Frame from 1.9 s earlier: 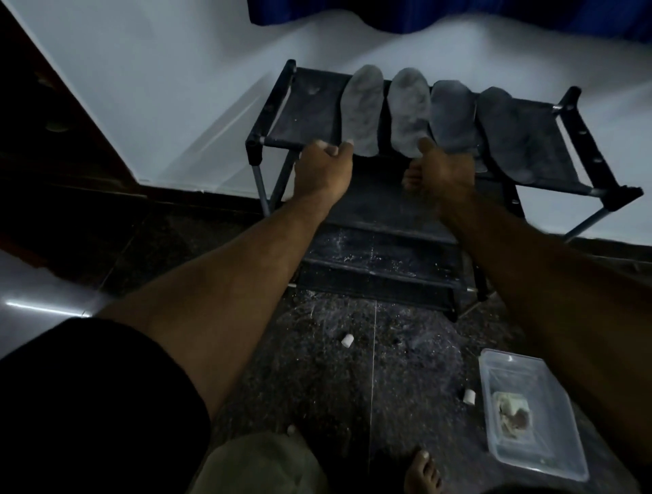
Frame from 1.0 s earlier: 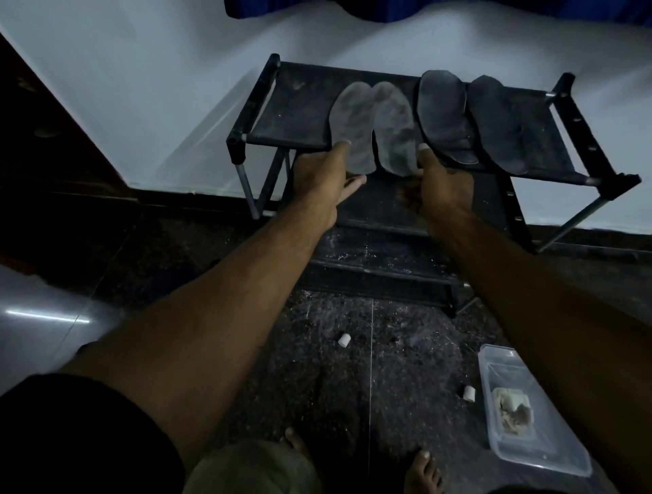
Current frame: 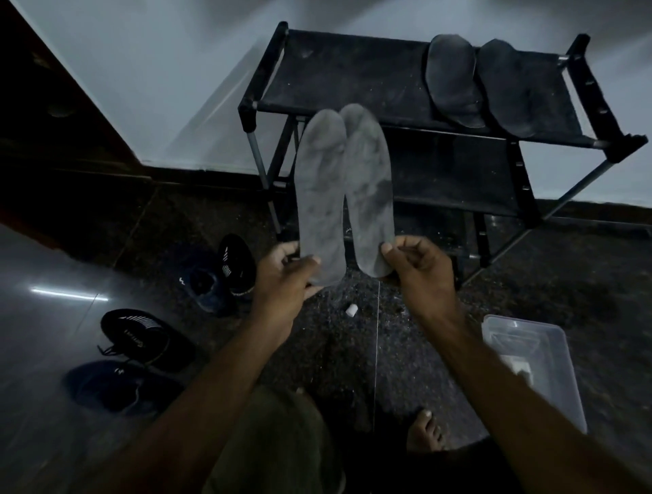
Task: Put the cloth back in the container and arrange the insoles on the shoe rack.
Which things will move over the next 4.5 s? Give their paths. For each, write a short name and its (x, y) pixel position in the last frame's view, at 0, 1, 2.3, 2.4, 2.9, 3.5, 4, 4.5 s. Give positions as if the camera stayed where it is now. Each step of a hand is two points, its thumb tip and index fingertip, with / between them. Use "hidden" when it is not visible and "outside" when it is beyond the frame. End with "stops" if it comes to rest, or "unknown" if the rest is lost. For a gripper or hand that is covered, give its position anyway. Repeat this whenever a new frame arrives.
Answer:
light gray insole: (321, 196) (334, 158) (336, 155) (336, 155) (336, 155) (360, 158) stops
light gray insole: (369, 188) (368, 163) (365, 157) (365, 157) (364, 156) (378, 151) stops
left hand: (317, 256)/(308, 241) (333, 184)/(324, 179) (328, 191)/(326, 192) (329, 191)/(326, 192) (331, 192)/(329, 192) (351, 171)/(348, 175) (474, 112)/(470, 121) (457, 85)/(438, 94)
right hand: (387, 247)/(387, 246) (376, 187)/(377, 192) (371, 191)/(381, 194) (372, 190)/(378, 194) (369, 193)/(378, 195) (411, 191)/(410, 195) (553, 141)/(552, 149) (558, 103)/(558, 116)

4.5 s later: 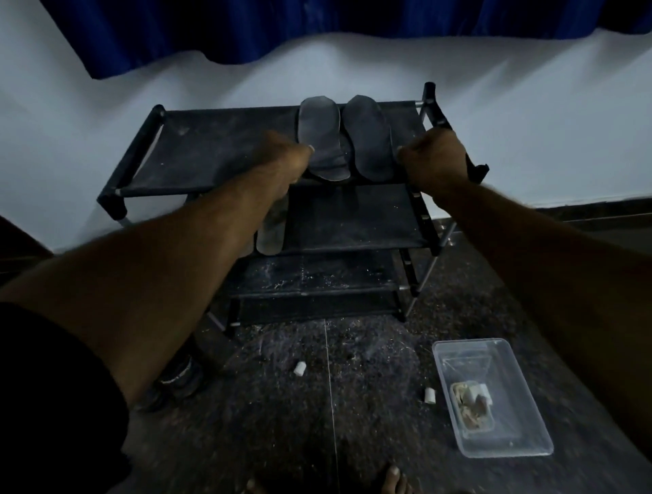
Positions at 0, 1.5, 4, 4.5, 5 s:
dark gray insole: (323, 138) (292, 189) hidden (311, 211) (306, 213)
dark gray insole: (369, 138) (364, 184) hidden (351, 209) (348, 208)
left hand: (314, 143)/(304, 152) (278, 229)/(283, 224) unknown
right hand: (403, 147)/(406, 158) (396, 227)/(397, 226) unknown

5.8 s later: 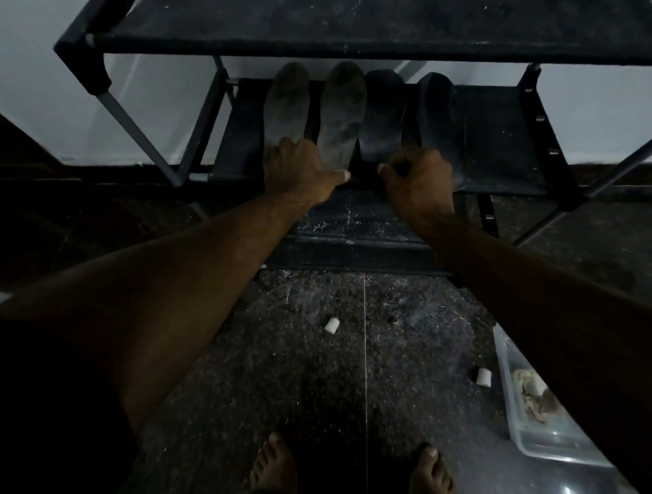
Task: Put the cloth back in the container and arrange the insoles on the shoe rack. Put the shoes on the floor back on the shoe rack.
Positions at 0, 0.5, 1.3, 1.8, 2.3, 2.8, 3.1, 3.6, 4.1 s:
black sneaker with white stripes: hidden (191, 303) (191, 303) (191, 303) (191, 303) (191, 303) (191, 303) (191, 303) (174, 291)
left hand: (358, 175)/(316, 167) (302, 168)/(279, 139) (293, 176)/(276, 156) (292, 182)/(271, 148) (161, 232)/(142, 197) outside outside (56, 391)/(48, 380) (88, 402)/(73, 394)
right hand: (385, 163)/(385, 172) (321, 180)/(323, 159) (327, 181)/(314, 163) (323, 187)/(316, 160) (255, 232)/(257, 200) (90, 288)/(105, 259) (88, 327)/(103, 302) (157, 336)/(163, 320) (181, 336)/(181, 310)

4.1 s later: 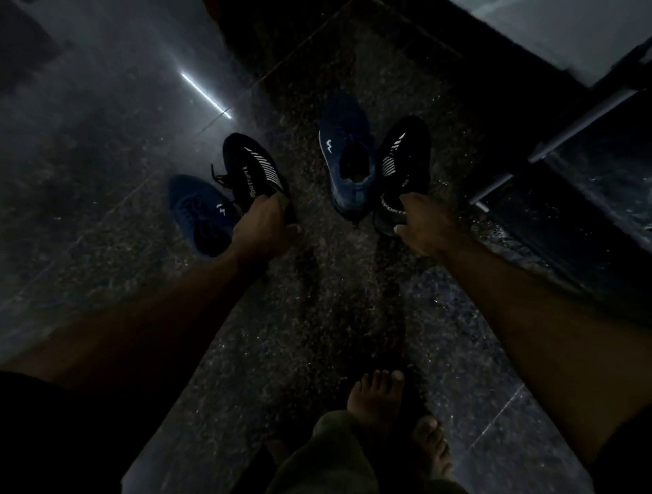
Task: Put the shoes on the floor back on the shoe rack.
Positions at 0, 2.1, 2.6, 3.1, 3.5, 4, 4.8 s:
black sneaker with white stripes: (401, 171) (418, 224) (421, 215) (407, 151) (295, 204) (289, 247) (291, 246)
black sneaker with white stripes: (256, 178) (330, 236) (339, 234) (349, 233) (341, 223) (341, 223) (342, 229)
left hand: (298, 223)/(286, 204) (332, 251)/(321, 236) unknown
right hand: (396, 225)/(407, 199) (423, 275)/(427, 275) (433, 259)/(439, 262) (416, 200)/(421, 202) (325, 246)/(320, 244) (317, 303)/(316, 295) (361, 286)/(358, 278)

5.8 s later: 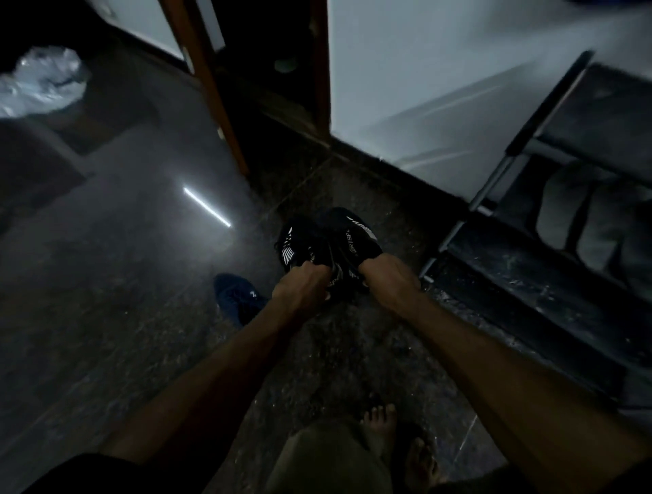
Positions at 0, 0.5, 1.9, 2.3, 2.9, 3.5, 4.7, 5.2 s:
black sneaker with white stripes: (304, 247) (407, 102) outside outside outside outside hidden hidden
black sneaker with white stripes: (352, 242) (486, 113) outside outside outside outside hidden hidden
blue sneaker with white logo: (340, 250) (340, 250) (340, 250) (340, 250) (340, 250) (340, 250) (336, 245) (348, 267)
left hand: (326, 293)/(323, 276) (415, 178)/(414, 151) (635, 109)/(648, 94) (630, 118)/(637, 97) (644, 121)/outside (446, 127)/(428, 102) (288, 318)/(276, 303) (276, 333)/(262, 323)
right hand: (371, 276)/(368, 273) (499, 166)/(490, 157) outside outside outside (515, 167)/(525, 153) (352, 275)/(353, 254) (363, 300)/(361, 287)

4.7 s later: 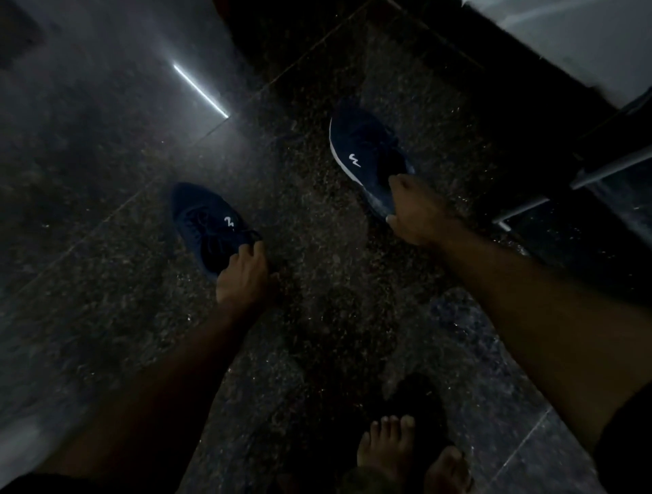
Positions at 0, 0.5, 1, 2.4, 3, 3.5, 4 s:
blue sneaker with white logo: (369, 158) (383, 198) (396, 218) (279, 229) (289, 240) (291, 243) (332, 198)
blue sneaker with white logo: (216, 230) (221, 236) (327, 234) (344, 234) (346, 229) (349, 232) (400, 202)
left hand: (278, 272)/(261, 246) (260, 290)/(238, 274) (336, 299)/(331, 282) (271, 281)/(263, 267) (315, 323)/(307, 278) (319, 312)/(313, 293) (348, 271)/(342, 249)
right hand: (389, 215)/(396, 177) (399, 254)/(399, 234) (410, 280)/(410, 268) (296, 283)/(291, 275) (337, 289)/(344, 270) (349, 300)/(347, 286) (401, 274)/(391, 260)

